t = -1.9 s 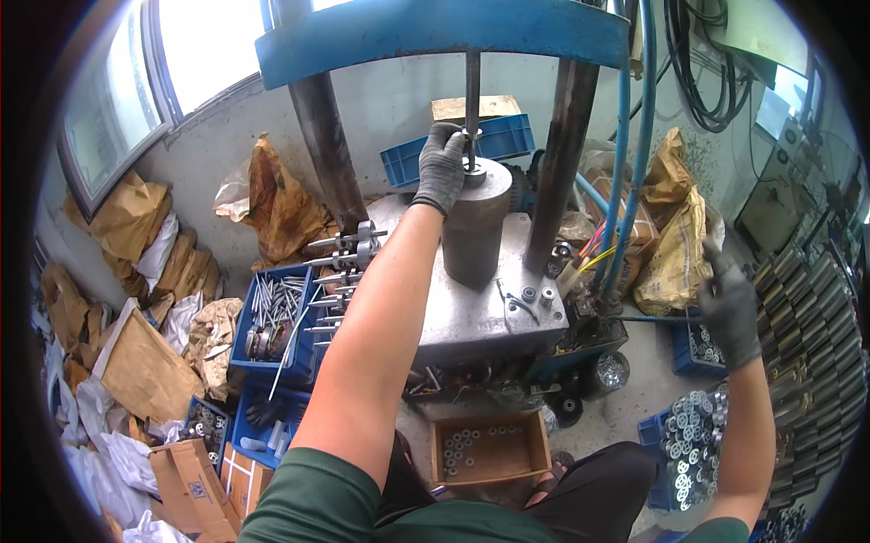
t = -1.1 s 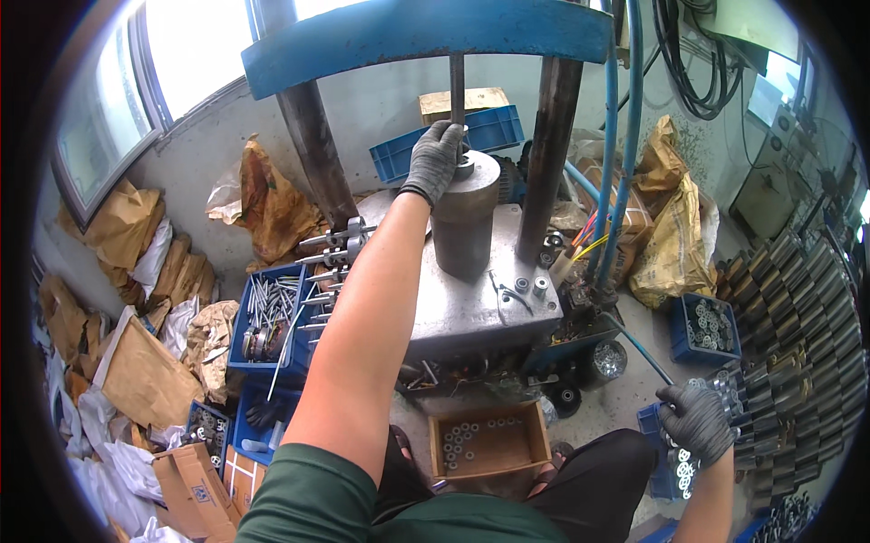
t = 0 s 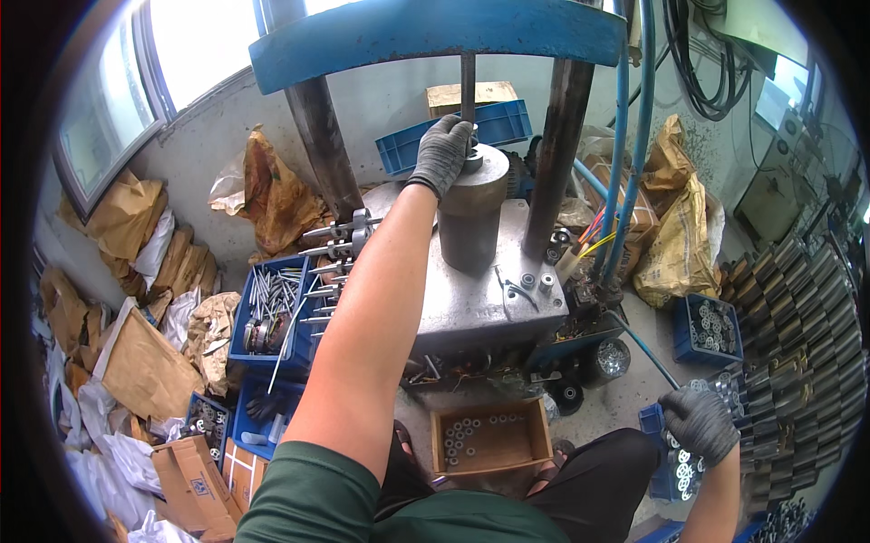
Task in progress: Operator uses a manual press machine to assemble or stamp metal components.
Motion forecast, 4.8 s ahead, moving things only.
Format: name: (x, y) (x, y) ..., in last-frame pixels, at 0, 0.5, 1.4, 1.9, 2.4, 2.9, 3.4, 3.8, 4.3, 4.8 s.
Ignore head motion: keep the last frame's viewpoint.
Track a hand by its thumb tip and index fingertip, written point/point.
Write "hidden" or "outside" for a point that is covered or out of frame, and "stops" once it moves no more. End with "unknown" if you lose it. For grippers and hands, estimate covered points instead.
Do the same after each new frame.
blue press lever with ball knob: (650, 353) (648, 349) (664, 279) (646, 331) (666, 344) stops
dark steel pressing tube: (468, 90) (469, 90) (481, 100) (477, 276) (481, 299) stops
rotor and shaft assembly: (470, 151) (472, 151) (470, 155) (502, 360) (506, 363) (520, 389) (345, 270) stops
left hand: (468, 123)/(473, 125) (467, 124)/(472, 122) (481, 138)/(478, 127) (493, 315)/(501, 326) (495, 322)/(500, 330) (509, 388)/(510, 375) (318, 268)/(323, 266) (303, 285)/(310, 279) (258, 415)/(255, 412) (315, 455)/(316, 452)
right hand: (668, 412)/(666, 403) (677, 400)/(673, 387) (692, 192)/(706, 208) (676, 345)/(683, 331) (538, 386)/(540, 374) (535, 403)/(534, 394) (530, 407)/(529, 396) (533, 396)/(532, 385) (553, 393)/(550, 381) (553, 393)/(550, 382)

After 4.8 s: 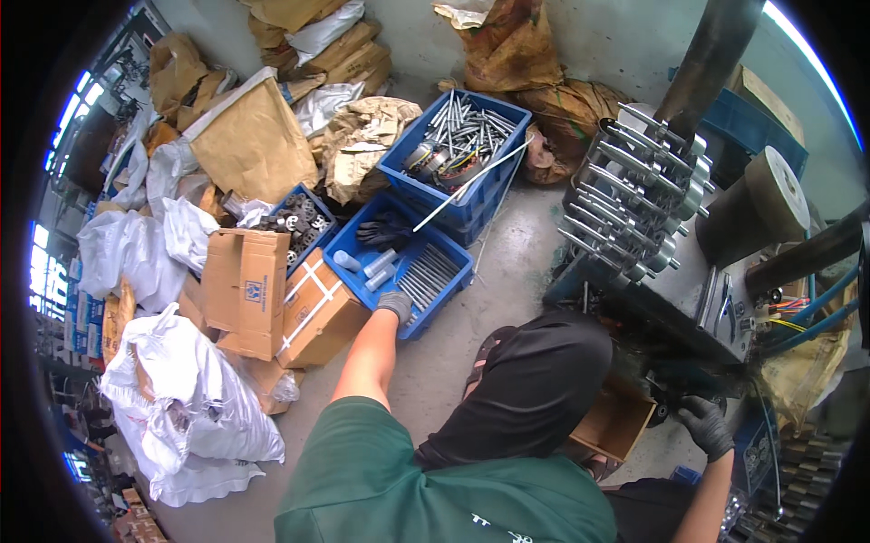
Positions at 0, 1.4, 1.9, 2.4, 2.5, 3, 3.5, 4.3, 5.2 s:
steel shaft: hidden hidden (508, 136) (697, 350) (703, 345) (715, 372) (717, 381) (719, 367) (629, 339)
small metal ring: hidden (744, 319) (745, 327) (745, 336) (745, 338) (741, 356) (741, 370) hidden hidden
left hand: (405, 311)/(405, 308) (388, 302)/(387, 298) (486, 154)/(516, 151) (701, 364)/(701, 335) (699, 372)/(705, 342) (684, 401)/(687, 381) (688, 403)/(694, 389) (693, 389)/(702, 380) (612, 392)/(622, 376)
right hand: (681, 415)/(683, 403) (739, 330)/(748, 320) (736, 321)/(742, 316) (753, 332)/(757, 322) (747, 344)/(751, 330) (743, 364)/(746, 346) (747, 369)/(740, 363) (740, 375)/(731, 364) (674, 524)/(678, 521)

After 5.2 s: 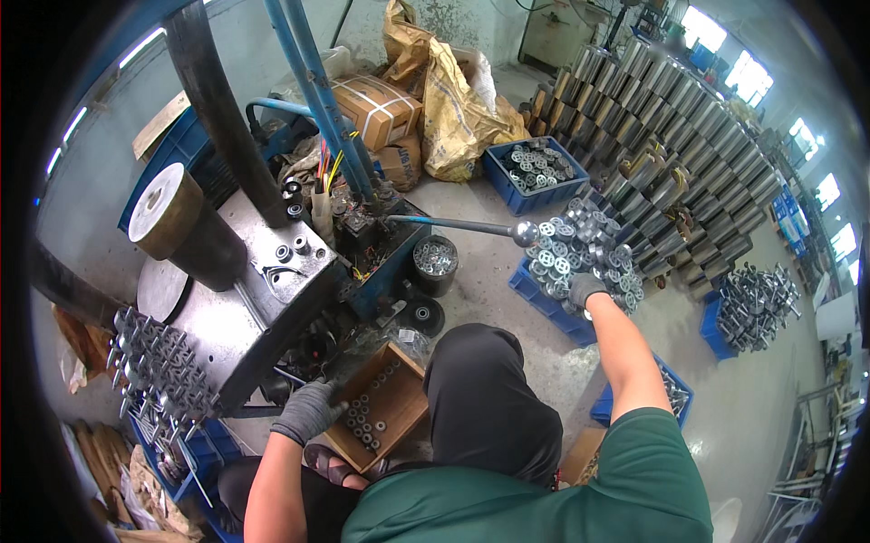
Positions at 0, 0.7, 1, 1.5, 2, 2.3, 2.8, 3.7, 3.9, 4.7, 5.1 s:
steel shaft: (296, 380) (297, 378) (297, 379) (296, 378) (326, 365) (349, 356) (345, 357) (307, 343) (300, 331) (309, 318) (311, 316)
small metal ring: hidden hidden hidden hidden hidden hidden hidden (296, 333) (286, 319) (297, 307) (299, 305)
round slotted metal rotor: hidden hidden hidden hidden hidden (400, 270) (291, 337) (312, 297) (293, 287) (165, 184) (158, 194)
left hand: (344, 407)/(337, 387) (344, 411)/(335, 394) (345, 413)/(336, 396) (344, 413)/(335, 395) (349, 411)/(340, 388) (350, 393)/(343, 370) (364, 365)/(361, 348) (325, 348)/(327, 343) (309, 334)/(314, 327) (320, 322)/(323, 320) (320, 323)/(324, 321)
right hand: (574, 296)/(574, 289) (554, 288)/(556, 289) (558, 291)/(559, 291) (550, 289)/(572, 292) (504, 326)/(499, 321) (406, 293)/(398, 263) (299, 366)/(286, 316) (319, 320)/(316, 273) (302, 308)/(292, 264) (162, 189)/(174, 166) (222, 190)/(220, 177)

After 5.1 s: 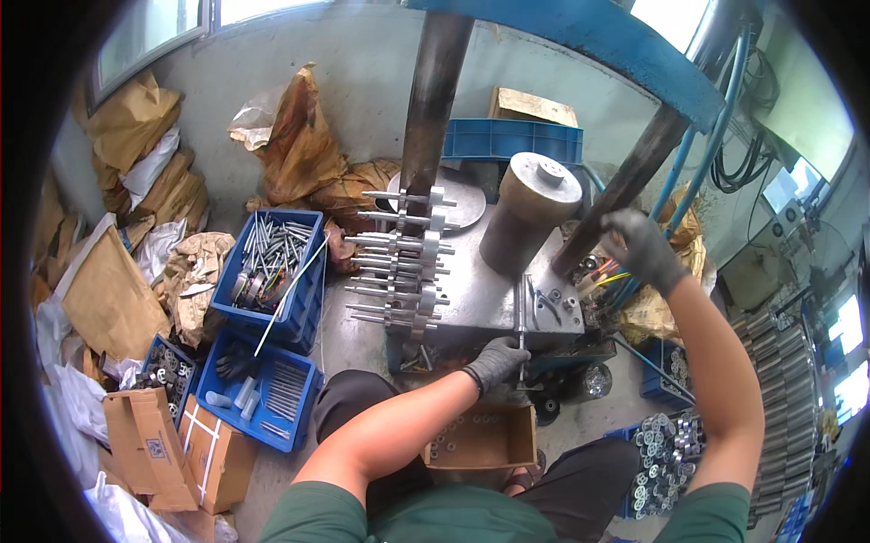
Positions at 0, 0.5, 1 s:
blue press lever with ball knob: (654, 367) (695, 379) (790, 358)
dark steel pressing tube: (523, 301) (553, 295) (507, 115)
steel shaft: (522, 345) (523, 347) (550, 178)
left hand: (527, 356)/(524, 355) (529, 357)/(530, 342) (552, 183)/(544, 139)
right hand: (608, 242)/(608, 231) (678, 408)/(679, 399) (708, 285)/(736, 260)

